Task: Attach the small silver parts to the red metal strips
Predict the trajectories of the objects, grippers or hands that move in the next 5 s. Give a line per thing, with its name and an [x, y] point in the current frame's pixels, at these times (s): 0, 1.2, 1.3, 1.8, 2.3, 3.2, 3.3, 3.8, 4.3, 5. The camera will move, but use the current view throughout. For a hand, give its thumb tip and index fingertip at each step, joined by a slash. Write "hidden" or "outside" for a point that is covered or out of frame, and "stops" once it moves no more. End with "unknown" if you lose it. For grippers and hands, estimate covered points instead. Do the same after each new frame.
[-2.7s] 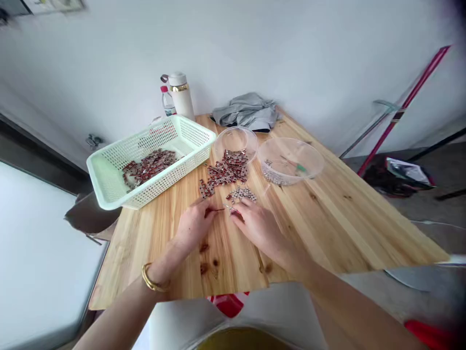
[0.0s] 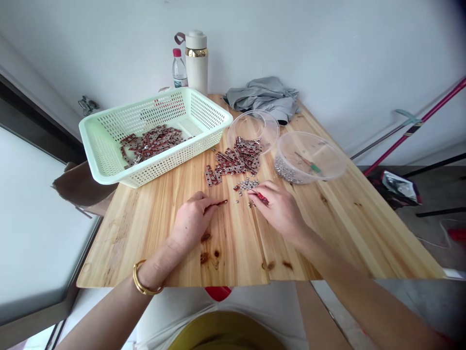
small red-handled screwdriver: [258, 196] [220, 206] [220, 207] [221, 219] [245, 195] [245, 203] [252, 200] [237, 196] [214, 210] [236, 199]
red metal strip: [219, 203] [214, 204] [214, 204] [218, 202] [218, 201] [218, 202] [218, 202] [218, 202] [209, 206] [219, 202]
left hand: [214, 204]/[221, 202] [207, 206]/[213, 194] [208, 205]/[213, 195] [209, 205]/[213, 200] [210, 205]/[216, 203] [207, 205]/[217, 204] [207, 205]/[216, 204] [206, 204]/[211, 199] [205, 206]/[209, 195] [207, 205]/[218, 204]
right hand: [252, 194]/[247, 195] [225, 202]/[223, 208] [225, 203]/[223, 208] [230, 215]/[218, 205] [245, 194]/[245, 197] [243, 199]/[238, 200] [246, 197]/[241, 198] [229, 195]/[228, 198] [219, 206]/[217, 211] [243, 206]/[232, 197]

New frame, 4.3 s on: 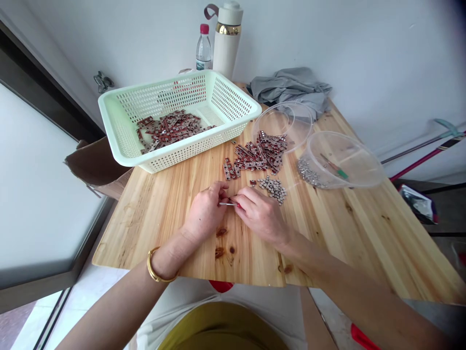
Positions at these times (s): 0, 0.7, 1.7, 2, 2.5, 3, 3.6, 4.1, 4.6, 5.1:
small red-handled screwdriver: [232, 204] [258, 196] [252, 195] [254, 196] [252, 196] [249, 198] [250, 197] [250, 197] [244, 200] [244, 200]
red metal strip: [226, 199] [239, 196] stops
left hand: [222, 199]/[228, 188] [225, 198]/[236, 199] [225, 199]/[234, 201] stops
right hand: [238, 201]/[235, 205] [265, 204]/[254, 194] [265, 208]/[251, 191] [265, 208]/[252, 193] [265, 210]/[251, 193] [264, 211]/[248, 194] [263, 210]/[249, 195] [263, 211]/[247, 195] [256, 213]/[243, 196] [256, 213]/[242, 196]

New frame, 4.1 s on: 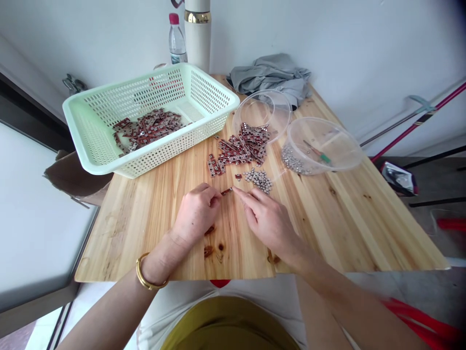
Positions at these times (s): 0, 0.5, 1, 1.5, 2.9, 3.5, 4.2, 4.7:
small red-handled screwdriver: [235, 192] [229, 196] [230, 196] [230, 195] [227, 199] [228, 199] [289, 197] [298, 205]
short red metal piece: [238, 176] [238, 176] [238, 176] [238, 176] [238, 176] [238, 176] [238, 176] [228, 174]
left hand: [211, 198]/[221, 198] [211, 198]/[220, 200] [211, 199]/[220, 200] [211, 197]/[217, 195] [210, 197]/[217, 197] [203, 193]/[214, 193] [224, 170]/[229, 165] [228, 178]/[236, 177]
right hand: [248, 204]/[232, 190] [242, 207]/[229, 192] [242, 208]/[228, 192] [241, 203]/[230, 196] [239, 207]/[226, 197] [238, 204]/[227, 197] [277, 195]/[273, 194] [287, 204]/[283, 205]

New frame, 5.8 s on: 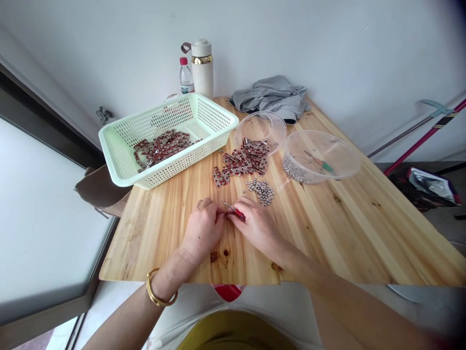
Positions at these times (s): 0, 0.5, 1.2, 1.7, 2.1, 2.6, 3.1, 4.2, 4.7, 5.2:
small red-handled screwdriver: [237, 213] [231, 229] [232, 220] [236, 212] [252, 213] [272, 214] [241, 190] [246, 198] [256, 203] [266, 208]
red metal strip: hidden hidden hidden hidden hidden hidden hidden hidden [233, 205] [238, 215]
left hand: [218, 213]/[226, 214] [217, 215]/[221, 220] [217, 216]/[220, 221] [216, 213]/[219, 217] [201, 165]/[207, 156] [219, 187]/[221, 190] [220, 188]/[222, 187] [224, 199]/[228, 202] [232, 205]/[235, 206] [236, 213]/[241, 217]
right hand: [231, 213]/[232, 218] [236, 227]/[223, 219] [240, 225]/[231, 218] [245, 221]/[233, 213] [258, 217]/[247, 211] [268, 210]/[258, 207] [253, 193]/[245, 194] [250, 200]/[245, 201] [253, 204]/[253, 208] [256, 209]/[254, 212]

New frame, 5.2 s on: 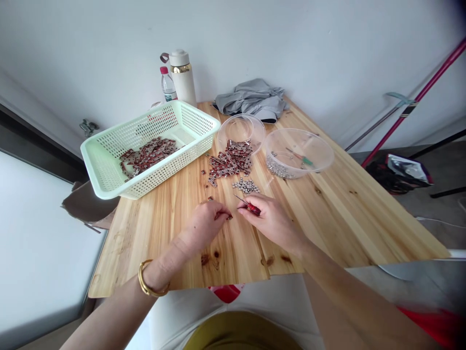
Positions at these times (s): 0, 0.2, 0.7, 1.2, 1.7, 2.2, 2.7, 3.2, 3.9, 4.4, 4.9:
small red-handled screwdriver: [250, 207] [247, 213] [234, 219] [241, 229] [237, 223] [235, 224] [235, 223] [234, 224] [233, 224] [232, 223] [253, 211]
left hand: [223, 214]/[229, 217] [222, 219]/[229, 217] [221, 220]/[227, 205] [221, 221]/[225, 207] [220, 221]/[224, 207] [221, 222]/[225, 207] [221, 222]/[225, 207] [219, 222]/[224, 207] [219, 222]/[225, 208] [220, 223]/[225, 209] [163, 154]/[171, 151]
right hand: [242, 208]/[240, 211] [240, 214]/[241, 221] [238, 219]/[235, 225] [241, 229]/[231, 220] [245, 229]/[234, 223] [245, 234]/[234, 224] [244, 233]/[234, 225] [245, 234]/[233, 224] [244, 230]/[234, 222] [244, 232]/[233, 226] [257, 215]/[247, 209]

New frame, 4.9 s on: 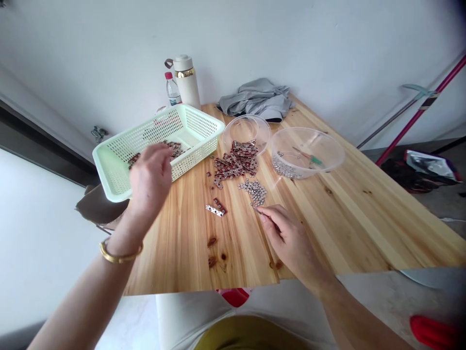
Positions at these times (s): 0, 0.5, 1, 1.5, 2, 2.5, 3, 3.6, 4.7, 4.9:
small red-handled screwdriver: [261, 212] [274, 210] [271, 207] [247, 204] [253, 210] [254, 202] [257, 215] [250, 211] [269, 203] [263, 205]
red metal strip with silver back: [214, 210] [218, 224] [218, 227] [232, 221] [232, 221] [231, 221] [231, 220] [229, 216] stops
left hand: [169, 157]/[177, 153] [206, 221]/[214, 222] [211, 224]/[211, 227] [228, 224]/[230, 223] [227, 224]/[230, 224] [226, 224]/[230, 223] [226, 224]/[230, 223] [228, 221]/[232, 219] [225, 218]/[230, 216] [225, 218]/[230, 215]
right hand: [265, 216]/[254, 210] [270, 209]/[263, 205] [263, 205]/[260, 206] [266, 203]/[256, 202] [254, 211]/[257, 215] [253, 203]/[253, 207] [250, 216]/[249, 220] [244, 210]/[243, 216] [261, 202]/[257, 204] [261, 203]/[261, 206]

